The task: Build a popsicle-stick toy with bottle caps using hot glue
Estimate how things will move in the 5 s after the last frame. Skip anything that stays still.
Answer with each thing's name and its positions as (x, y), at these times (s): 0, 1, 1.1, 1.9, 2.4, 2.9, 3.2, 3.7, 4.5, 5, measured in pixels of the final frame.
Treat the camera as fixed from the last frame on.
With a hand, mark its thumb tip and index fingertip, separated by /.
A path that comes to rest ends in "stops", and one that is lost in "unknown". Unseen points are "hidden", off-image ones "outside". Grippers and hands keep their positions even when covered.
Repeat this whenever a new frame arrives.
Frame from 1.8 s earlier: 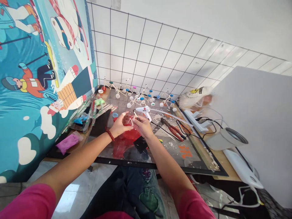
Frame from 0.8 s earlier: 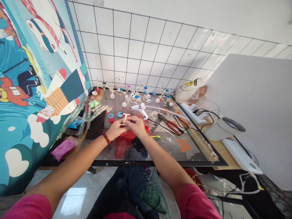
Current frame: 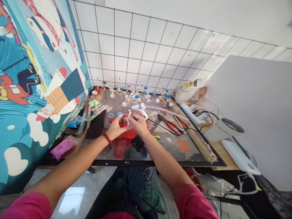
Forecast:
popsicle-stick fork with red bottle-cap wheel: (127, 119) (127, 119) (126, 118) (126, 118) (126, 118) (120, 115) (120, 114) (125, 113) stops
left hand: (131, 129)/(129, 115) (126, 121)/(124, 116) (125, 121)/(123, 116) (126, 121)/(125, 115) (125, 116)/(127, 119) (117, 110)/(122, 116) (111, 108)/(122, 113) (117, 110)/(122, 113) (125, 120)/(122, 113) (125, 122)/(123, 113)
right hand: (128, 117)/(126, 117) (132, 114)/(129, 114) (131, 115)/(130, 115) (129, 119)/(127, 120) (127, 119)/(127, 120) (132, 115)/(133, 119) (122, 126)/(126, 116) (122, 124)/(126, 119) (124, 122)/(126, 117) (125, 122)/(125, 117)

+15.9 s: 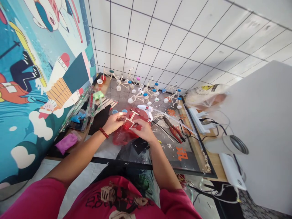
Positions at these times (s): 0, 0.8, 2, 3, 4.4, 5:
popsicle-stick fork with red bottle-cap wheel: (130, 121) (128, 124) (128, 128) (127, 130) (130, 128) (129, 126)
left hand: (125, 122)/(128, 114) (131, 121)/(131, 118) (131, 124)/(132, 122) (131, 125)/(132, 123) (135, 127)/(134, 127) (133, 123)/(133, 123)
right hand: (131, 128)/(131, 123) (130, 128)/(128, 125) (136, 121)/(133, 119) (132, 124)/(131, 122) (138, 121)/(135, 118) (138, 120)/(139, 114)

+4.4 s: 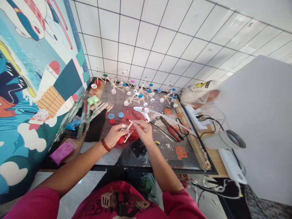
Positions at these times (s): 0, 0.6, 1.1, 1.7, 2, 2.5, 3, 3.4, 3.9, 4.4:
popsicle-stick fork with red bottle-cap wheel: (126, 132) (126, 130) (128, 131) (128, 128) (128, 128) (126, 127) (126, 126) (127, 126) (128, 126) (127, 129)
left hand: (131, 130)/(131, 130) (129, 127)/(129, 127) (127, 125)/(129, 126) (130, 130)/(128, 125) (131, 129)/(131, 128) (129, 126)/(130, 125) (130, 129)/(130, 124) (129, 128)/(129, 125) (128, 128)/(128, 121) (124, 123)/(126, 122)
right hand: (134, 124)/(131, 122) (134, 123)/(135, 117) (130, 126)/(130, 126) (132, 123)/(129, 122) (131, 124)/(129, 123) (130, 125)/(128, 122) (128, 126)/(128, 125) (128, 126)/(128, 124) (129, 125)/(128, 124) (128, 127)/(127, 126)

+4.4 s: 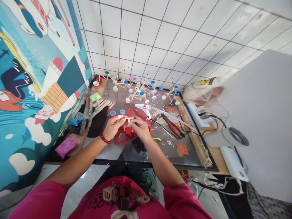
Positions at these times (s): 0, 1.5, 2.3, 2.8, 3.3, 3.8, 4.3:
left hand: (125, 119)/(127, 118) (133, 128)/(131, 117) (129, 125)/(133, 123) (130, 125)/(133, 123) (127, 123)/(129, 118) (129, 126)/(129, 121) (129, 127)/(128, 116)
right hand: (129, 123)/(128, 122) (130, 122)/(130, 122) (137, 118)/(135, 116) (136, 119)/(136, 117) (129, 124)/(129, 122) (128, 125)/(129, 123) (132, 124)/(132, 121)

